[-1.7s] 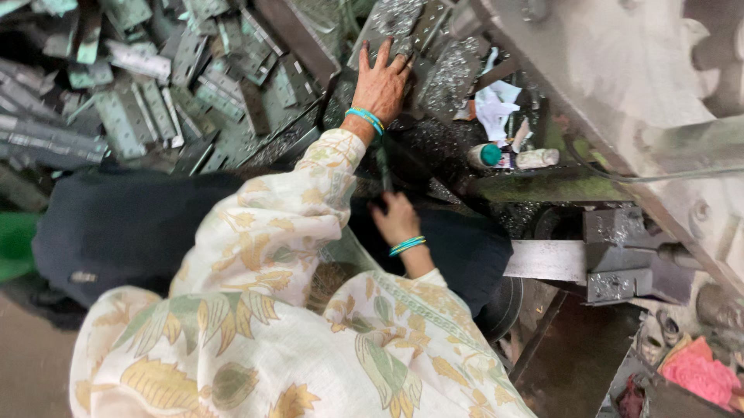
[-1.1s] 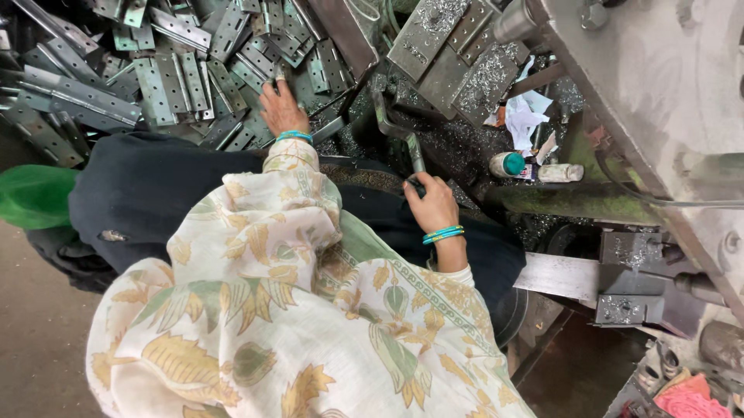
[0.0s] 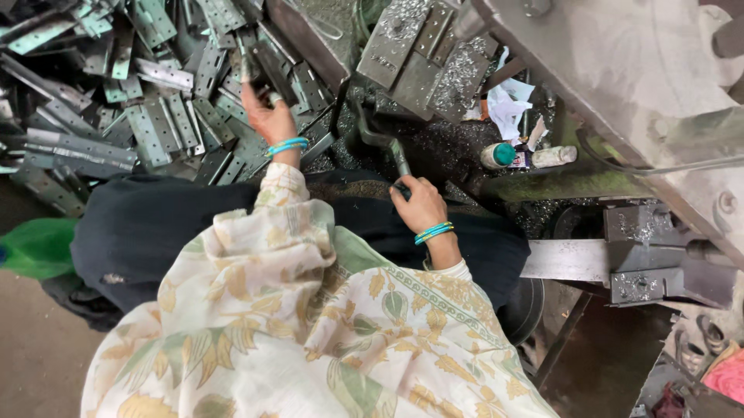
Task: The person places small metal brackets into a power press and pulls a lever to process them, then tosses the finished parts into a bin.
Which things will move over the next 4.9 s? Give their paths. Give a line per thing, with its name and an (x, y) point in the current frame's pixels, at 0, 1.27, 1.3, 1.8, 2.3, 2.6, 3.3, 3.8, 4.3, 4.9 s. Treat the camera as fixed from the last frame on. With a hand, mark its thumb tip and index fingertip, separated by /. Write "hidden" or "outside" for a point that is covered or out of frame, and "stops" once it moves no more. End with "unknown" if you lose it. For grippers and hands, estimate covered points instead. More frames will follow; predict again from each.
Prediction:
perforated steel hinge bracket: (436, 33) (436, 33) (436, 33) (444, 20) (445, 23) (442, 20) (449, 9) (449, 3) hidden hidden
perforated steel hinge bracket: (267, 67) (418, 74) (419, 74) (426, 66) (428, 71) (423, 67) (432, 49) (433, 43) (443, 41) (444, 35)
left hand: (275, 96)/(245, 75) (390, 101)/(402, 79) (390, 103)/(401, 81) (406, 121)/(429, 85) (406, 100)/(426, 71) (411, 104)/(418, 84) (412, 93)/(427, 72) (414, 92)/(426, 72) (415, 81)/(418, 70) (420, 66)/(423, 54)
right hand: (392, 190)/(398, 186) (395, 186)/(403, 177) (395, 186)/(403, 178) (394, 185)/(403, 177) (394, 186)/(403, 177) (394, 185)/(402, 175) (396, 184)/(405, 173) (379, 212)/(386, 201) (391, 197)/(400, 186) (389, 201)/(400, 190)

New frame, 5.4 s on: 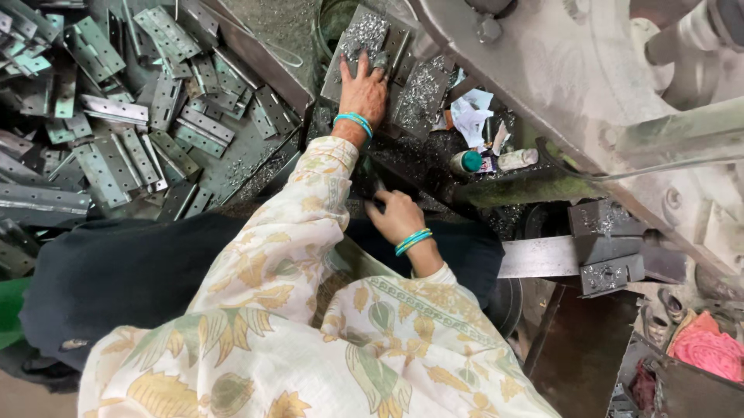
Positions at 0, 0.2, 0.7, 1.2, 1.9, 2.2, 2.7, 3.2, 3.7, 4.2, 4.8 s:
bent metal press lever: (365, 161) (364, 179) (367, 166) (363, 162) (367, 161) (367, 161) (368, 168) (366, 167) (365, 175) (364, 172) (366, 169)
perforated steel hinge bracket: (399, 56) (405, 53) (396, 78) (377, 103) (399, 100) (386, 87) (388, 78) (386, 76) (390, 74) (393, 74) (403, 60)
left hand: (381, 89)/(384, 76) (383, 87)/(390, 66) (375, 113)/(379, 94) (356, 134)/(363, 115) (367, 91)/(365, 64) (358, 119)/(363, 95) (376, 112)/(373, 106) (371, 112)/(371, 98) (372, 112)/(375, 93) (371, 113)/(375, 94) (377, 99)/(381, 82)
right hand: (369, 208)/(378, 200) (357, 231)/(365, 221) (364, 210)/(372, 202) (358, 207)/(369, 193) (416, 125)/(424, 117) (377, 130)/(374, 109) (365, 217)/(376, 191) (363, 217)/(371, 203) (358, 226)/(365, 213) stops

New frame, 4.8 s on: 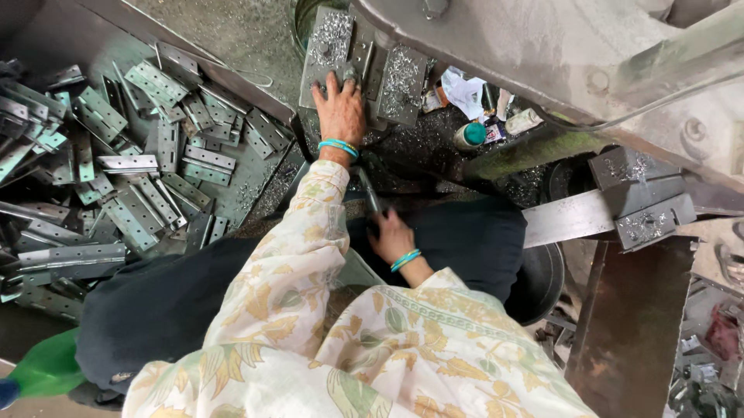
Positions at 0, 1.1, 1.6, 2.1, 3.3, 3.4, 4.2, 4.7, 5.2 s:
perforated steel hinge bracket: (367, 64) (366, 57) (365, 54) (365, 54) (365, 54) (365, 54) (365, 54) (371, 42) (370, 36)
perforated steel hinge bracket: hidden hidden (261, 140) (257, 134) (256, 135) (253, 140) (258, 113) (364, 91) (366, 80)
left hand: (356, 105)/(355, 88) (356, 97)/(358, 74) (333, 128)/(329, 102) (287, 148)/(274, 129) (273, 145)/(271, 134) (274, 157)/(273, 144) (271, 126)/(243, 109) (368, 138)/(367, 106) (354, 107)/(356, 85)
right hand: (368, 229)/(371, 215) (367, 224)/(375, 213) (370, 213)/(380, 207) (371, 210)/(381, 204) (379, 214)/(386, 207) (378, 215)/(386, 206) (372, 208)/(380, 200) stops

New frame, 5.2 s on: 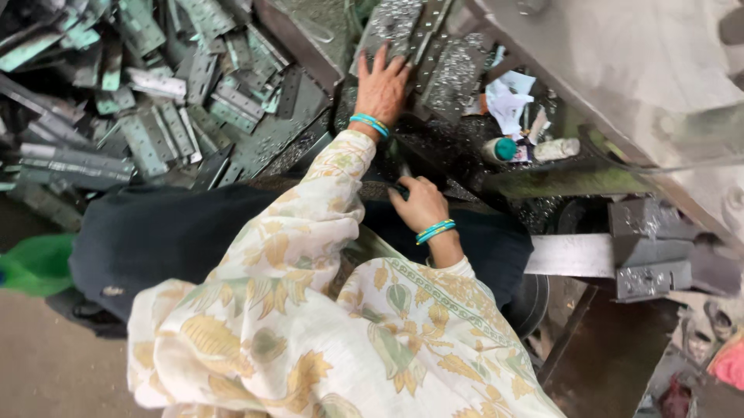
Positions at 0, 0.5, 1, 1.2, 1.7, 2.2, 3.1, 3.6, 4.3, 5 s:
perforated steel hinge bracket: (420, 58) (419, 56) (419, 56) (419, 56) (419, 56) (419, 56) (425, 31) (435, 17) hidden hidden
perforated steel hinge bracket: hidden hidden (234, 50) (236, 45) (240, 69) (387, 108) (404, 85) (415, 69) (423, 44) (424, 44)
left hand: (398, 83)/(407, 61) (285, 108)/(264, 85) (253, 66)/(237, 53) (246, 59)/(242, 55) (253, 91)/(238, 78) (371, 117)/(361, 88) (377, 90)/(342, 86) (399, 99)/(402, 83) (399, 94)/(405, 76) (402, 75)/(405, 65)

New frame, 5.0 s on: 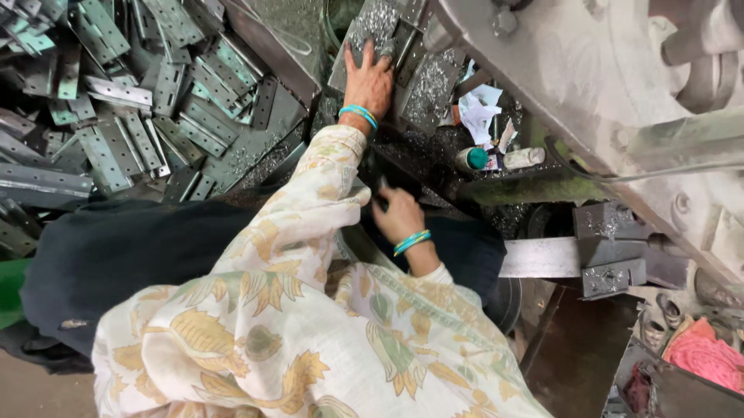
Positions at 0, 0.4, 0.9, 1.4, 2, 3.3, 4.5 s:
perforated steel hinge bracket: (406, 51) (411, 51) (419, 38) (394, 87) (402, 115) (402, 69) (394, 67)
left hand: (386, 80)/(388, 71) (390, 87)/(396, 67) (397, 76)/(401, 58) (367, 126)/(372, 109) (376, 105)/(375, 85) (382, 104)/(385, 86) (385, 104)/(382, 89)
right hand: (371, 203)/(380, 192) (372, 208)/(381, 196) (369, 218)/(373, 205) (372, 194)/(379, 185) (405, 144)/(425, 116) (370, 213)/(377, 202) (362, 213)/(369, 204)

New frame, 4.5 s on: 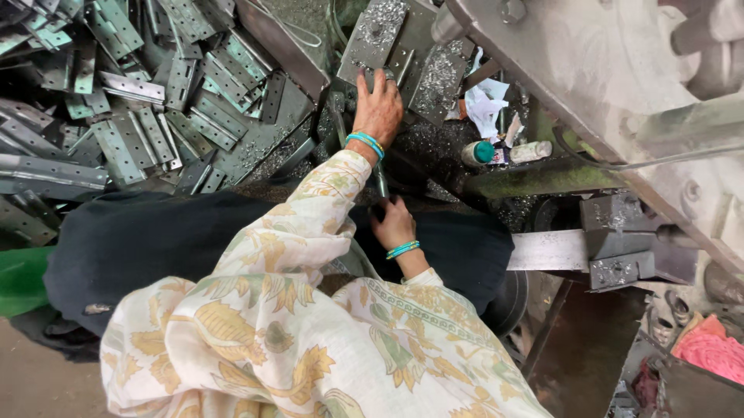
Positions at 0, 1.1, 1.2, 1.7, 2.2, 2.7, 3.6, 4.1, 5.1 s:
bent metal press lever: (379, 172) (377, 168) (374, 172) (371, 177) (379, 166) (380, 160) (378, 152) stops
perforated steel hinge bracket: (402, 69) (408, 54) (408, 57) (411, 49) (417, 43) stops
perforated steel hinge bracket: hidden hidden hidden hidden hidden hidden (212, 85) (213, 113) (279, 105)
left hand: (392, 105)/(390, 91) (395, 88)/(392, 82) (394, 90)/(392, 81) (394, 81)/(391, 76) (401, 82)/(402, 70) (339, 92)/(335, 64) (243, 106)/(204, 79) (214, 127)/(180, 120) (265, 117)/(230, 98)
right hand: (370, 213)/(377, 204) (369, 215)/(377, 203) (369, 220)/(376, 211) (364, 224)/(374, 208) (377, 209)/(386, 201) (377, 203)/(386, 199) (378, 198)/(388, 191) (372, 197)/(380, 193) (371, 197)/(380, 190)

